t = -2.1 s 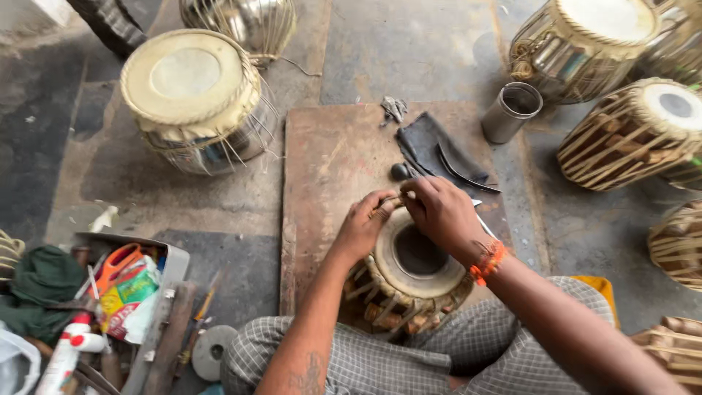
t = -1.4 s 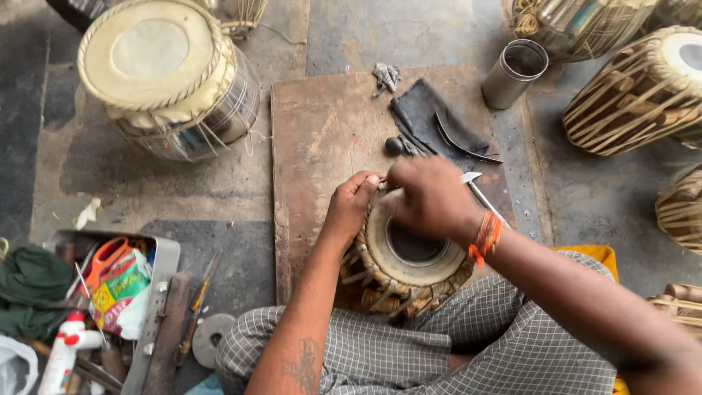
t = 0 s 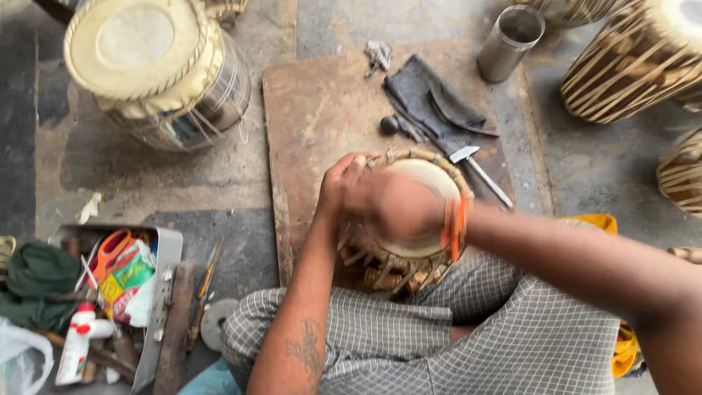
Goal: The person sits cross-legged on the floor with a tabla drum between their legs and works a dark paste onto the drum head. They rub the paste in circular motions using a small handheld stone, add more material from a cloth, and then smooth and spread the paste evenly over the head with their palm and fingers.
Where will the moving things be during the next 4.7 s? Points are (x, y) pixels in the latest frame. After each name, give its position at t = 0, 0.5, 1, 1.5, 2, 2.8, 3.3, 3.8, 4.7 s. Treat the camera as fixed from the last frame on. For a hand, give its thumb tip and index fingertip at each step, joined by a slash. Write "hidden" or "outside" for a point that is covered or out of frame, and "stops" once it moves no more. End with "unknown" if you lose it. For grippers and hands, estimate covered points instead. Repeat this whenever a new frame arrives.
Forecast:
left hand: (360, 160)/(375, 157) (361, 158)/(374, 161) (362, 159)/(376, 161) (365, 160)/(377, 162) (353, 159)/(348, 174) (385, 167)/(392, 161) (380, 166)/(386, 163) stops
right hand: (360, 206)/(369, 193) (367, 233)/(368, 214) (365, 225)/(364, 211) (401, 244)/(419, 218) (386, 207)/(398, 192) (422, 240)/(423, 224) (398, 247)/(409, 232) (385, 238)/(391, 224) (377, 237)/(377, 226)

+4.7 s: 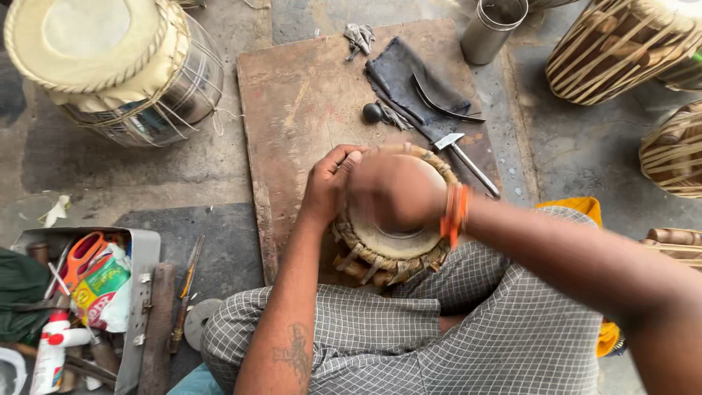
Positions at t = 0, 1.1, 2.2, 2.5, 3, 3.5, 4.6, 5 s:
left hand: (357, 156)/(365, 152) (353, 157)/(345, 160) (361, 168)/(362, 149) (362, 155)/(355, 157) (362, 161)/(360, 146) (361, 161)/(363, 149) (367, 172)/(368, 145) (371, 171)/(370, 147)
right hand: (359, 229)/(358, 219) (365, 222)/(369, 209) (373, 216)/(377, 199) (373, 215)/(388, 204) (388, 237)/(398, 218) (375, 235)/(380, 218) (381, 232)/(389, 213) (383, 214)/(392, 204)

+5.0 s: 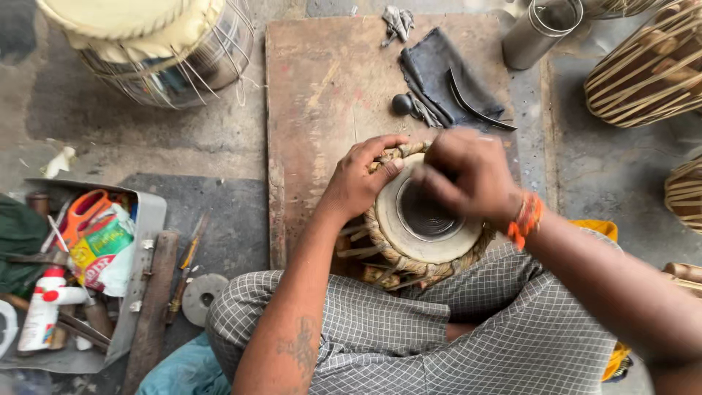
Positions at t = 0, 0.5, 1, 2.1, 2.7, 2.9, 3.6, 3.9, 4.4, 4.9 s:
small tabla drum with black centre: (422, 211) (425, 214) (428, 211) (398, 209) (407, 217) (413, 214) (426, 213) (428, 213) (423, 220) (423, 222)
large black polishing stone: hidden hidden hidden (527, 168) (463, 176) hidden hidden hidden (471, 196) (471, 196)
curved metal strip: (472, 109) (472, 109) (472, 109) (472, 109) (472, 109) (472, 109) (472, 109) (472, 109) (460, 97) (452, 104)
left hand: (400, 165)/(402, 139) (391, 160)/(397, 143) (384, 157)/(395, 144) (360, 153)/(365, 148) (370, 159)/(373, 153) (376, 157)/(378, 147) (423, 227)/(434, 194) (426, 232)/(432, 200) (409, 191)/(404, 157) (408, 188)/(402, 159)
right hand: (410, 211)/(420, 202) (388, 231)/(401, 218) (380, 246)/(388, 232) (516, 136)/(506, 142) (441, 183)/(448, 168) (437, 186)/(440, 174) (466, 178)/(468, 167) (472, 165)/(475, 156) (472, 125)/(469, 116) (440, 122)/(447, 116)

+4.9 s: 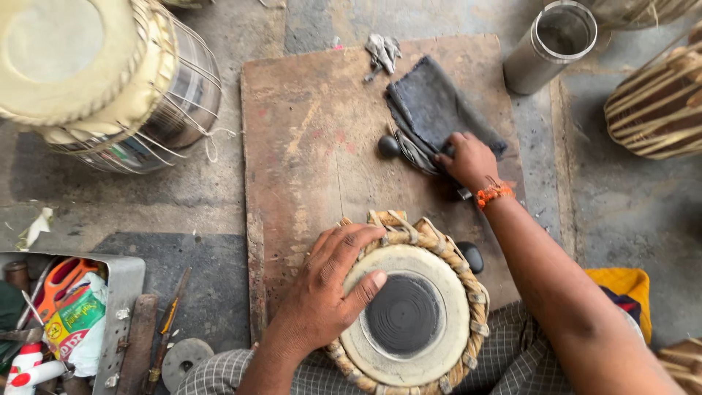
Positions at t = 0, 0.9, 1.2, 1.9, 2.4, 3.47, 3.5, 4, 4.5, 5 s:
small tabla drum with black centre: (401, 312) (399, 302) (398, 304) (400, 300) (401, 307) (404, 309) (404, 308) (405, 307) (400, 304) (399, 296)
dark grey cloth: (437, 110) (455, 98) (455, 103) (455, 103) (455, 103) (453, 105) (454, 105) (440, 109) (436, 128) (436, 128)
curved metal strip: (446, 143) (425, 168) stops
left hand: (383, 270)/(379, 229) (377, 263)/(375, 226) (378, 267)/(373, 230) (381, 267)/(377, 228) (381, 270)/(378, 232) (384, 274)/(382, 232) (384, 274)/(381, 232) (382, 271)/(379, 227) (436, 375)/(408, 293) (421, 364)/(400, 275)
right hand: (440, 153)/(448, 144) (439, 133)/(452, 106) (441, 122)/(459, 98) (487, 101)/(477, 103) (479, 108)/(473, 100) (501, 97)/(508, 94) (510, 97)/(522, 92) (469, 149)/(461, 103) (483, 236)/(480, 180) (494, 230)/(499, 184)

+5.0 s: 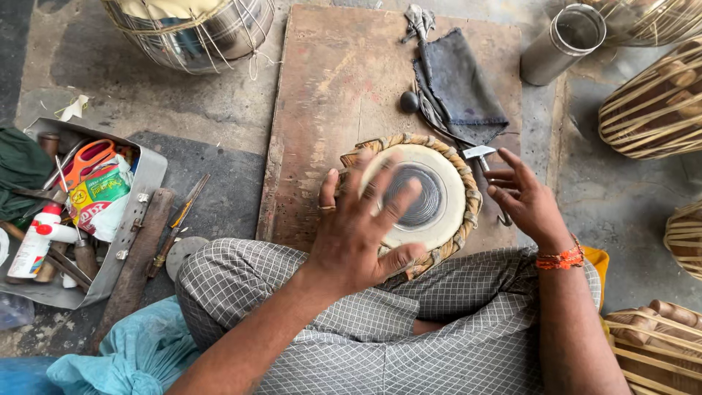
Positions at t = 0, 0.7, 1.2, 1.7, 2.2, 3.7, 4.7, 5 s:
small tabla drum with black centre: (409, 202) (409, 202) (417, 207) (421, 210) (423, 209) (416, 212) (410, 216) (411, 216)
left hand: (419, 251)/(414, 180) (463, 298)/(449, 211) (417, 141)/(423, 127) (421, 145)/(427, 135) (420, 143)/(427, 133) (423, 152)/(427, 131) (420, 159)/(419, 144) (418, 159)/(416, 145)
right hand: (490, 189)/(502, 150) (494, 182)/(507, 145) (430, 238)/(422, 198) (435, 236)/(426, 201) (414, 249)/(416, 206) (399, 261)/(403, 215) (414, 264)/(413, 215) (416, 262)/(413, 213)

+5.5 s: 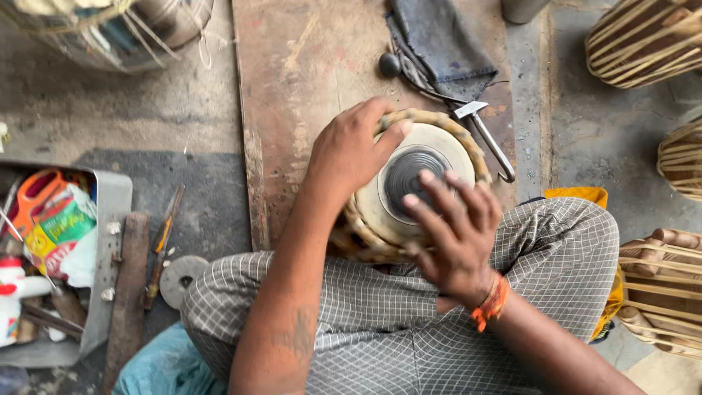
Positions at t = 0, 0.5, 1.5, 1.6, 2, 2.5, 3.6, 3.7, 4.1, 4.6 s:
left hand: (407, 124)/(388, 114) (419, 136)/(411, 107) (421, 140)/(407, 112) (421, 140)/(407, 112) (421, 139)/(406, 112) (419, 138)/(408, 112) (420, 138)/(411, 109) (419, 138)/(409, 109) stops
right hand: (405, 232)/(410, 189) (458, 190)/(470, 134) (434, 247)/(424, 190) (436, 250)/(424, 193) (433, 251)/(423, 193) (417, 258)/(415, 208) (445, 218)/(439, 172) (441, 227)/(431, 182) (429, 228)/(419, 185) (430, 232)/(418, 188)

